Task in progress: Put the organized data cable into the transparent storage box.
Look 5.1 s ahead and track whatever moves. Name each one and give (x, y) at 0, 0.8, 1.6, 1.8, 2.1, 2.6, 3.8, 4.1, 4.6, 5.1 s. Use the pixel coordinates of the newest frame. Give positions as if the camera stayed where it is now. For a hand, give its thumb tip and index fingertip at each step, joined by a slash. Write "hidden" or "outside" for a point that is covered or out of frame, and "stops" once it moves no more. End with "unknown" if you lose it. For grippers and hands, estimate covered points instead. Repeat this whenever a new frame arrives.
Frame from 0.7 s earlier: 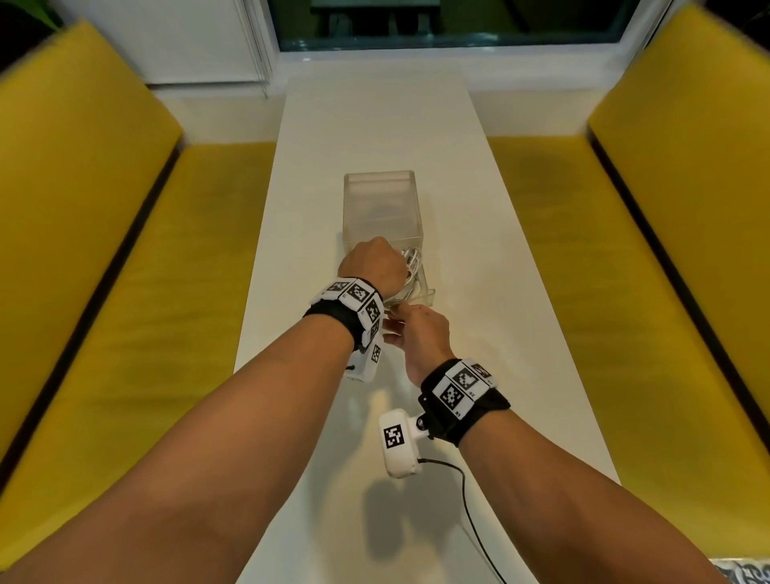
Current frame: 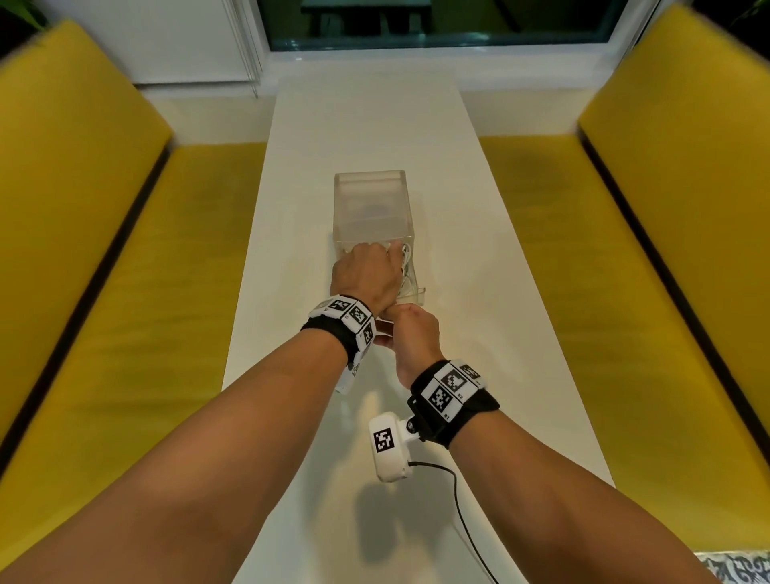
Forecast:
coiled white data cable: (403, 263) (399, 262) (394, 264) (397, 263) (396, 266) (395, 262) (392, 255) stops
transparent storage box drawer: (402, 285) (403, 284) (397, 281) (398, 280) (395, 280) (395, 276) (392, 271) stops
left hand: (396, 240)/(380, 269) (384, 246)/(377, 261) (387, 255)/(386, 250) (391, 263)/(391, 258) (385, 276)/(396, 263) (387, 275)/(389, 270) (387, 263)/(376, 274) (374, 254)/(374, 264) (379, 272)/(368, 278) (362, 253)/(371, 261)
right hand: (384, 319)/(380, 314) (390, 321)/(388, 319) (385, 312)/(381, 307) (389, 309)/(385, 306) (386, 306)/(386, 305) (388, 302)/(386, 301) (379, 292)/(377, 294) stops

